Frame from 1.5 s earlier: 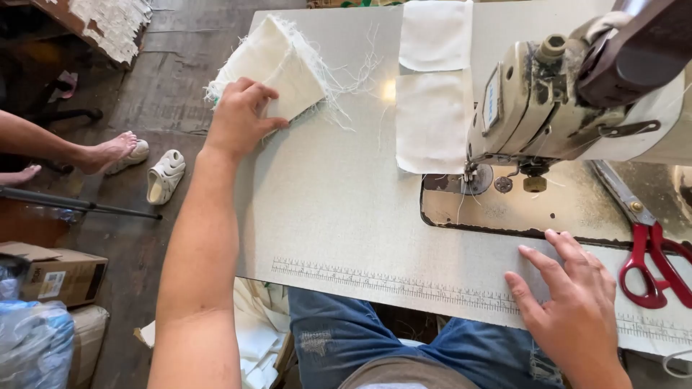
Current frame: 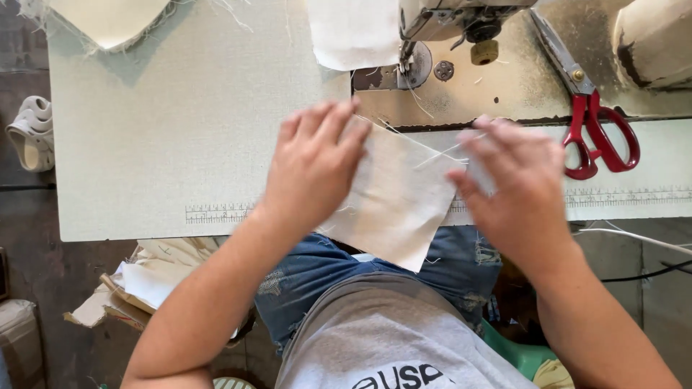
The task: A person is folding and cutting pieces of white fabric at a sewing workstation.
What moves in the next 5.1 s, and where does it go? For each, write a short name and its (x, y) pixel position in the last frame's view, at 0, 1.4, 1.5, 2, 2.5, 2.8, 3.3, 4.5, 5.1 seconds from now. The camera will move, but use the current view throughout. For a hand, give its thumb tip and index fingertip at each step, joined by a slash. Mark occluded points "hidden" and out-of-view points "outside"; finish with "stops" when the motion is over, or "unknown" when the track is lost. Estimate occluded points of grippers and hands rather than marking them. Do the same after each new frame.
white fabric piece: (384, 194) (368, 189) (371, 190) (370, 190) (377, 193) (353, 184) (363, 156) (365, 141) (365, 118)
left hand: (359, 147)/(364, 120) (345, 114)/(341, 117) (342, 124)/(354, 106) (333, 113)/(356, 110) (333, 125)/(329, 144) (370, 152)/(349, 117) (411, 148)/(404, 100) (409, 136)/(405, 90) (419, 142)/(407, 84)
right hand: (449, 175)/(460, 142) (438, 172)/(444, 171) (437, 171)/(445, 170) (440, 171)/(444, 169) (449, 168)/(446, 168) (417, 225)/(419, 205) (426, 137)/(427, 119) (463, 120)/(466, 79) (645, 116)/(675, 90)

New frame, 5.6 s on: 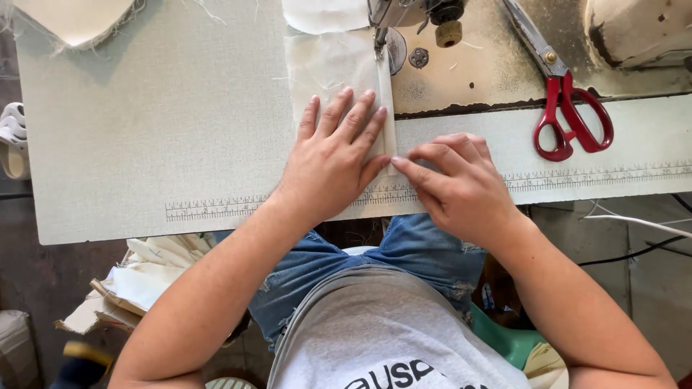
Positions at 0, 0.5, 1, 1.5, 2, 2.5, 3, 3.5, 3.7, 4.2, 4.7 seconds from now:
white fabric piece: (339, 104) (339, 106) (339, 105) (340, 106) (334, 69) (327, 12) outside (328, 21) stops
white fabric piece: hidden hidden hidden hidden hidden hidden hidden hidden hidden outside (296, 155)
left hand: (389, 158)/(383, 108) (390, 127)/(388, 74) (380, 149)/(375, 101) (384, 175)/(373, 108) (382, 139)/(371, 69) (380, 87)/(368, 16) (377, 65)/(370, 1) outside outside outside (348, 186)/(323, 160)
right hand: (411, 176)/(395, 161) (414, 181)/(391, 171) (414, 183)/(390, 174) (412, 180)/(389, 171) (402, 146)/(386, 134) (406, 100)/(378, 82) (675, 56)/(662, 77) (580, 125)/(598, 93) (457, 175)/(465, 141) (424, 175)/(427, 144) (417, 181)/(416, 156)

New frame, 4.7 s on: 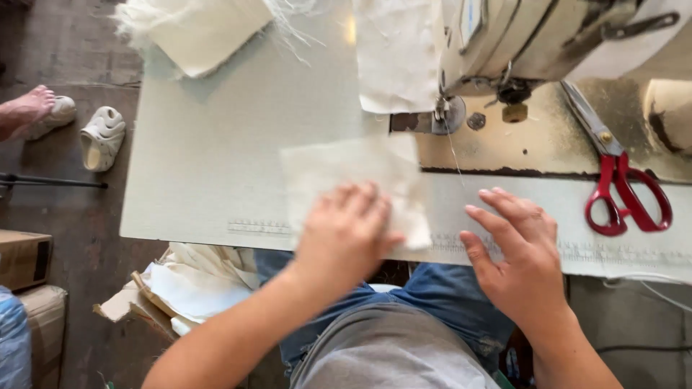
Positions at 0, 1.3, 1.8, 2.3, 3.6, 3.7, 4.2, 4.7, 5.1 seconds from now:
white fabric piece: (355, 194) (408, 217) (408, 217) (408, 217) (422, 231) stops
red-handled scissors: (612, 155) (616, 154) (582, 223) (381, 268) (590, 141) stops
left hand: (396, 229)/(377, 202) (322, 191)/(321, 190) (318, 187)/(317, 186) (323, 189)/(322, 189) (398, 166)/(403, 169) (395, 163)/(403, 164) (385, 172)/(386, 173) (390, 166)/(388, 169) (392, 162)/(395, 166)
right hand: (463, 234)/(466, 211) (614, 193)/(635, 167) (590, 247)/(581, 265) (403, 292)/(397, 323) (486, 207)/(490, 192) (489, 203)/(490, 198) (488, 208)/(485, 205) stops

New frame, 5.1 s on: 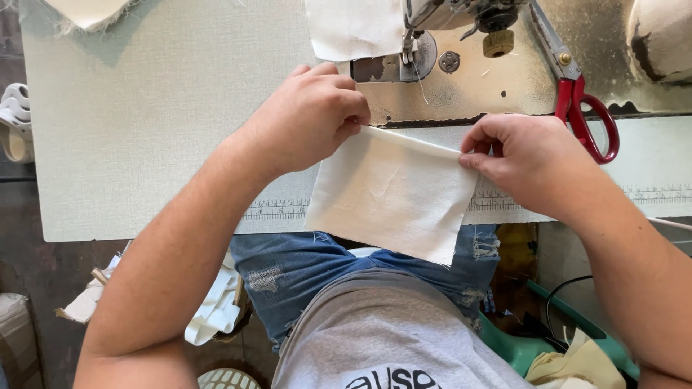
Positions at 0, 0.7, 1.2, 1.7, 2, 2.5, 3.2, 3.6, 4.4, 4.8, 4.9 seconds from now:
white fabric piece: (394, 192) (354, 192) (359, 156) (359, 143) (364, 130) (367, 132) (369, 107) (372, 110) (369, 58) (365, 23) (364, 9)
left hand: (355, 122)/(359, 126) (379, 150)/(354, 130) (413, 143)/(400, 99) (414, 137)/(409, 90) (416, 134)/(414, 77) (420, 136)/(415, 76) (418, 142)/(409, 84) (412, 151)/(411, 99) (404, 134)/(400, 89) (406, 92)/(399, 39) (408, 75)/(400, 4)
right hand: (466, 162)/(465, 164) (431, 229)/(426, 213) (431, 162)/(429, 134) (412, 123)/(412, 75) (414, 117)/(415, 62) (420, 112)/(421, 60) (635, 118)/(648, 98) (444, 181)/(422, 173) (445, 148)/(416, 142) (438, 112)/(410, 99) (443, 101)/(411, 85)

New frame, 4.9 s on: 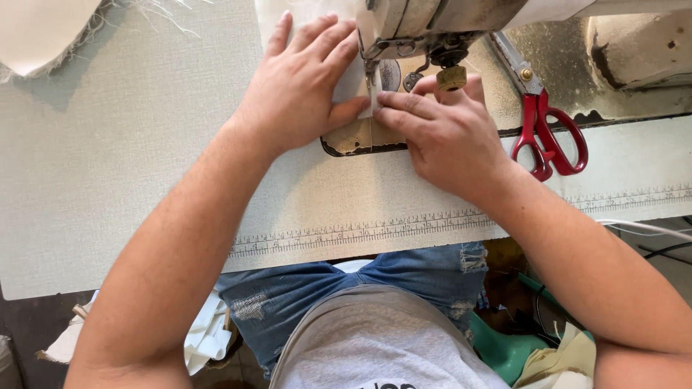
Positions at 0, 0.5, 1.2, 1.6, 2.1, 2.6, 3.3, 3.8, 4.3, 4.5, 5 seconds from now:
white fabric piece: (316, 49) (318, 30) (303, 34) stops
white fabric piece with rounded corners: hidden hidden hidden outside (63, 17) (331, 220) (349, 221) (346, 219) (344, 222) (346, 222) (324, 204)
left hand: (373, 101)/(360, 30) (374, 82)/(361, 27) outside (41, 31)/(34, 35) (97, 74)/(58, 76) (341, 175)/(348, 154) (314, 138)/(314, 147) (313, 146)/(316, 138) (298, 139)/(303, 155) (309, 146)/(304, 162) (380, 188)/(366, 139)
right hand: (411, 125)/(377, 110) (687, 87)/outside (498, 164)/(522, 130) (488, 165)/(510, 129) (488, 164)/(506, 134) (403, 215)/(405, 198) (430, 182)/(422, 176) (426, 184)/(421, 171) (429, 187)/(426, 180) (422, 190)/(422, 193) (387, 264)/(386, 242)

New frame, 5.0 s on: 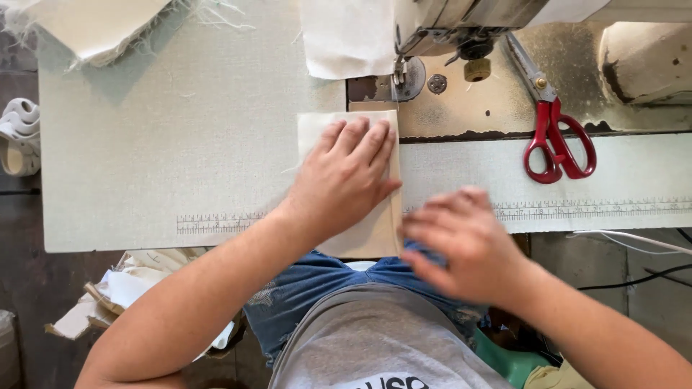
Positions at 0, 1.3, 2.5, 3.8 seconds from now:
white fabric piece with rounded corners: (349, 184) (360, 144) (362, 111) (351, 20)
left hand: (400, 177)/(390, 132) (407, 166)/(397, 119) (398, 175)/(392, 130) unknown
right hand: (401, 246)/(402, 226) (588, 94)/(594, 82) (431, 194)/(404, 181) (435, 218)/(421, 197)

